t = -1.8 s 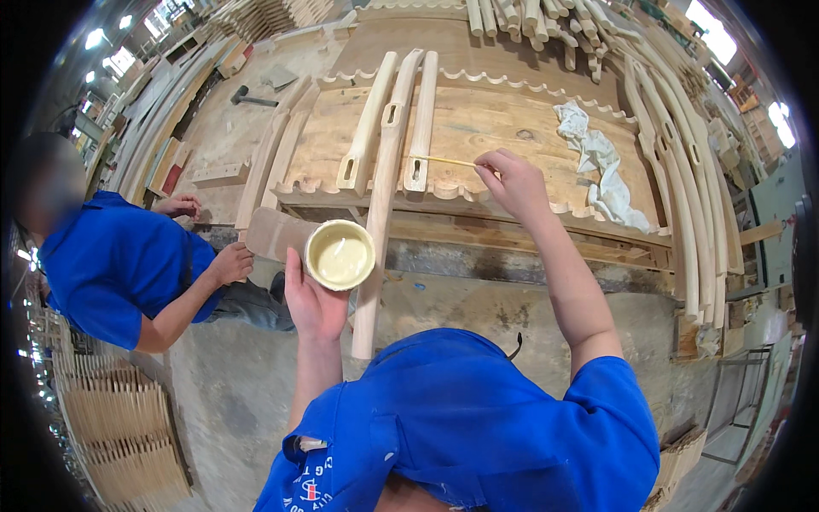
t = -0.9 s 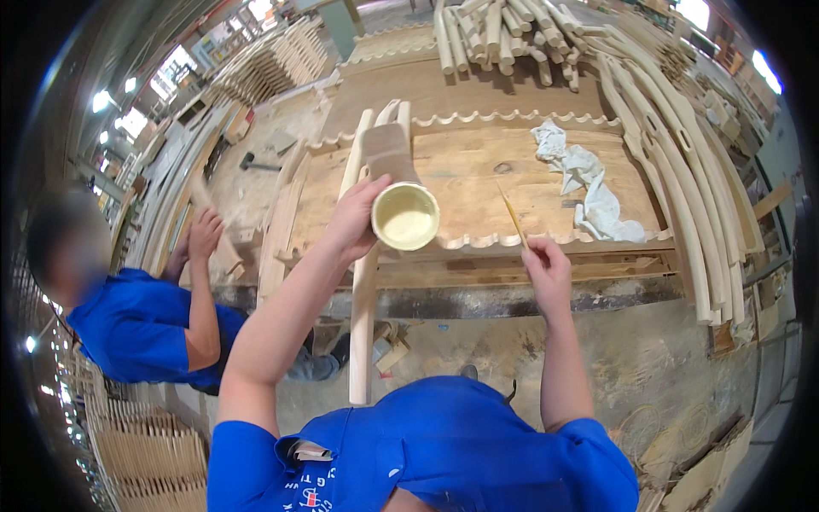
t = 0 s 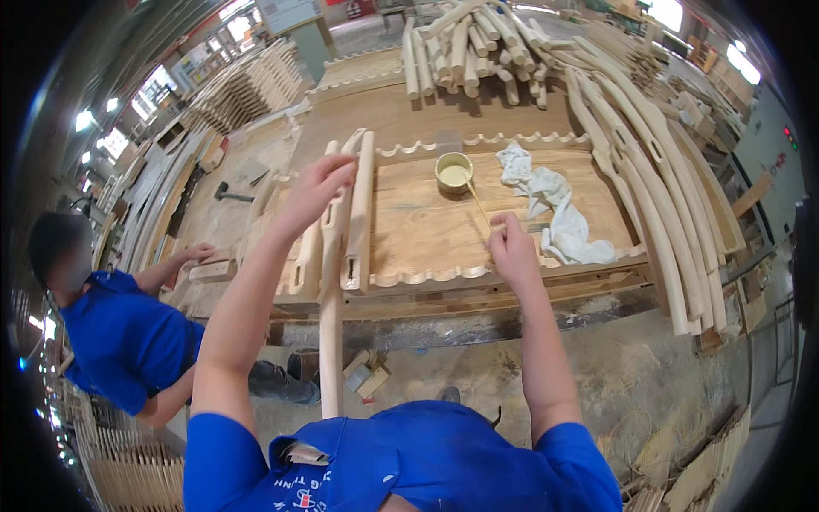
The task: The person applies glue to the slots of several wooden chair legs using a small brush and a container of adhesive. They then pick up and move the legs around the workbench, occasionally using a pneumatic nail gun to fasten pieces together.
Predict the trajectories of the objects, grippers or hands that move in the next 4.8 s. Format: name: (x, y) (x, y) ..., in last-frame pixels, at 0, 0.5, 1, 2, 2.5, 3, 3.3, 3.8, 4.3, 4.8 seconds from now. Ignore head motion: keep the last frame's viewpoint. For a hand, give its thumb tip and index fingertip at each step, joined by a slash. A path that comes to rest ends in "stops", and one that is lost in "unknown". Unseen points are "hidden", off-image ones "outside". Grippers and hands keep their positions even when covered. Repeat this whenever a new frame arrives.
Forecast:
thin wooden glue brush: (479, 201) (469, 215) stops
long curved slotted chair leg: (331, 262) (336, 276) (272, 265) (268, 280) (242, 291) stops
short slotted wooden piece: (361, 211) (361, 211) (370, 204) (314, 221) stops
long curved slotted chair leg: hidden hidden hidden hidden hidden (642, 203) (633, 192) (611, 240) (556, 243) (295, 238)
long curved slotted chair leg: hidden hidden hidden hidden hidden (657, 204) (650, 192) (634, 246) (619, 236) (463, 211)
left hand: (350, 167)/(356, 162) (356, 363)/(343, 335) (298, 362)/(278, 327) (269, 336)/(263, 314) (252, 381)/(255, 378) (375, 384)/(375, 383) (450, 388)/(449, 382) (594, 336)/(586, 318) (545, 350)/(537, 309) (328, 383)/(305, 341)
right hand: (497, 233)/(496, 222) (375, 218)/(386, 211) (368, 205)/(375, 213) (232, 213)/(232, 214) (541, 341)/(532, 338) (641, 297)/(672, 261) (663, 289)/(683, 237) (590, 354)/(635, 304) (604, 324)/(604, 315) (453, 379)/(465, 336)

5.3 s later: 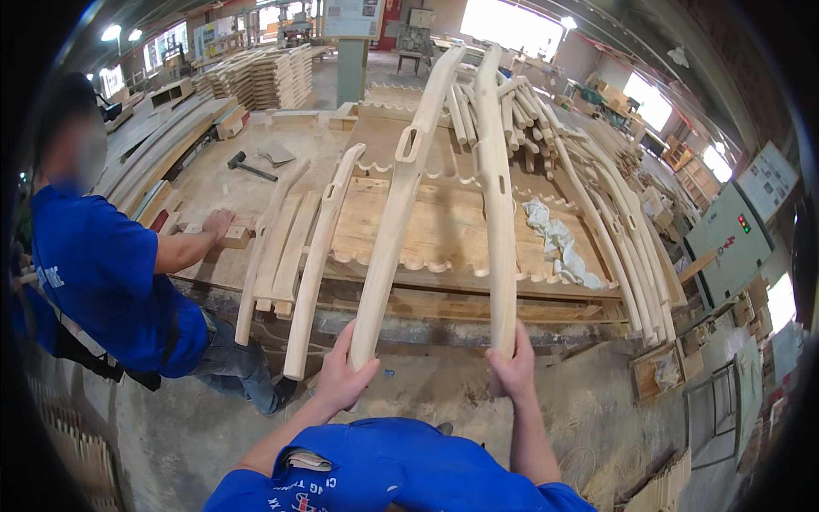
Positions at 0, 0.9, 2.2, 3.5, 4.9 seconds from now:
long curved slotted chair leg: (393, 211) (389, 230) (437, 259) (431, 265) (431, 265)
long curved slotted chair leg: (499, 218) (458, 248) (461, 273) stops
left hand: (375, 364)/(358, 322) (373, 372)/(357, 332) (429, 356)/(411, 318) (387, 455)/(384, 445) (575, 476)/(565, 474)
right hand: (490, 352)/(512, 313) (471, 334)/(462, 324) (465, 334)/(438, 325) (467, 488)/(470, 493) outside

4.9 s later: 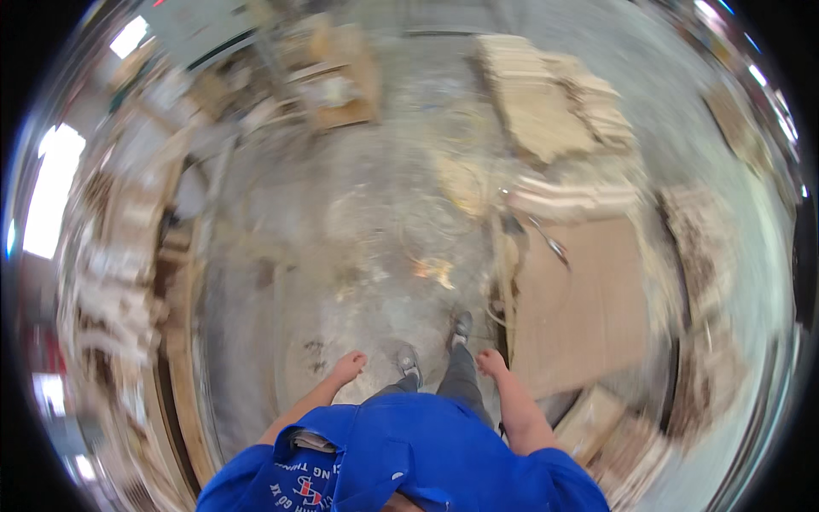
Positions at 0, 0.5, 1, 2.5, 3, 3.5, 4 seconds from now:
long curved slotted chair leg: outside outside outside outside (186, 511) outside outside
pneumatic air gun with red handle: (555, 247) (555, 247) hidden hidden (443, 309) (303, 446) (309, 471)
left hand: (369, 355)/(368, 358) (397, 407)/(398, 406) (407, 371)/(385, 359) outside outside/(195, 510) outside outside
right hand: (475, 355)/(475, 356) (493, 275)/(493, 279) (409, 293)/(410, 301) (428, 382)/(422, 374) (374, 442)/(357, 422) outside/(255, 498) outside/(279, 511)

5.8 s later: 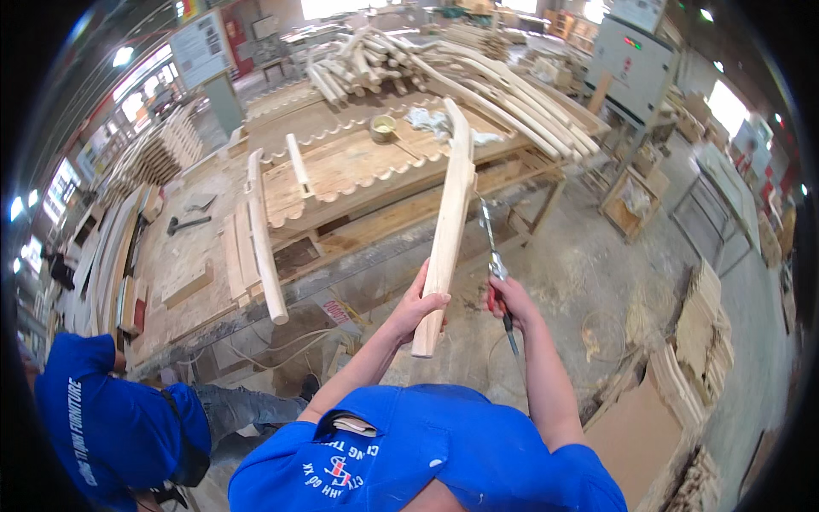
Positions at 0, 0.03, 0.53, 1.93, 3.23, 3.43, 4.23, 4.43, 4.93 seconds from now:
long curved slotted chair leg: (449, 218) (445, 217) (339, 199) (267, 239) (249, 234) stops
long curved slotted chair leg: (461, 218) (456, 216) (354, 193) (276, 232) (299, 222) (284, 209) stops
pneumatic air gun with red handle: (498, 279) (497, 279) (526, 311) (510, 315) (497, 335) (507, 332) (583, 283) (586, 276) (576, 257)
left hand: (443, 301)/(428, 260) (440, 296)/(428, 256) (340, 261)/(372, 247) (268, 276)/(290, 260) (311, 261)/(324, 265) (351, 299)/(363, 296) (521, 155)/(516, 164) (531, 133)/(514, 144) (501, 144)/(510, 152)
right hand: (487, 279)/(485, 287) (489, 278)/(486, 286) (520, 309)/(513, 303) (505, 318)/(500, 312) (489, 336)/(487, 332) (505, 329)/(498, 320) (586, 286)/(573, 275) (587, 280)/(576, 270) (576, 257)/(567, 251)

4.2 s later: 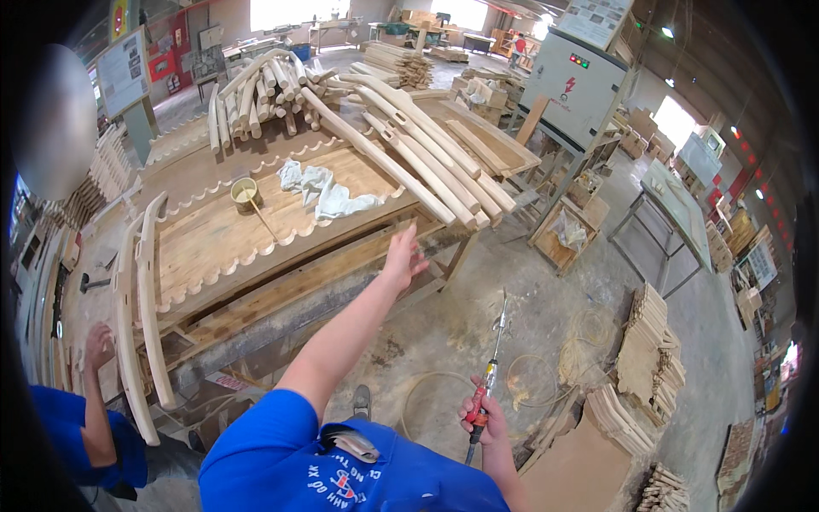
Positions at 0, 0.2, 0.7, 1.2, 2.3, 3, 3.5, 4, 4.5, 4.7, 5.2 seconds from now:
pneumatic air gun with red handle: (485, 390) (489, 383) (478, 361) (460, 361) (428, 357) (415, 363) (464, 324) (428, 162) (412, 135) (430, 145) (532, 193)
long curved slotted chair leg: (380, 156) (379, 154) (373, 176) (355, 254) (313, 257) (180, 298) (175, 283) stops
left hand: (414, 225)/(412, 232) (436, 189)/(416, 199) (389, 211)/(401, 219) (329, 336)/(348, 347) (319, 382)/(318, 372) (190, 357)/(203, 350) (321, 387)/(328, 400) (231, 390)/(230, 399) (188, 370)/(187, 378) (190, 365)/(190, 372) (363, 309)/(357, 304)
right hand: (488, 396)/(473, 378) (489, 391)/(479, 372) (475, 364)/(468, 349) (447, 370)/(450, 365) (426, 352)/(416, 342) (414, 365)/(404, 349) (451, 326)/(447, 321) (434, 178)/(440, 173) (428, 148)/(431, 153) (439, 158)/(442, 166) (528, 182)/(517, 186)

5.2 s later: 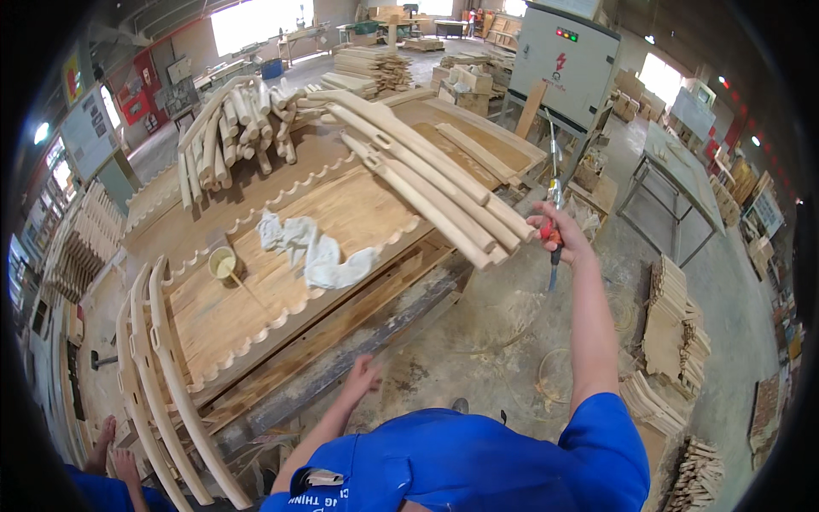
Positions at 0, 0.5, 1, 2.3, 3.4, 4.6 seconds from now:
pneumatic air gun with red handle: (553, 215) (565, 242) (565, 236) (484, 172) (450, 141) (467, 172)
pair of long curved chair legs: (422, 201) (409, 209) (396, 219) (385, 215) stops
bunch of long curved chair legs: (433, 164) (433, 164) (433, 164) (431, 178) (423, 175) (432, 186)
left hand: (379, 365)/(372, 356) (451, 221)/(408, 211) (450, 269)/(409, 250) (480, 206)/(470, 198) (471, 211)/(461, 208) (463, 210)/(460, 197)
right hand: (547, 203)/(534, 206) (566, 240)/(548, 237) (564, 233)/(551, 232) (488, 186)/(498, 191) (447, 151)/(458, 156) (464, 179)/(470, 189)

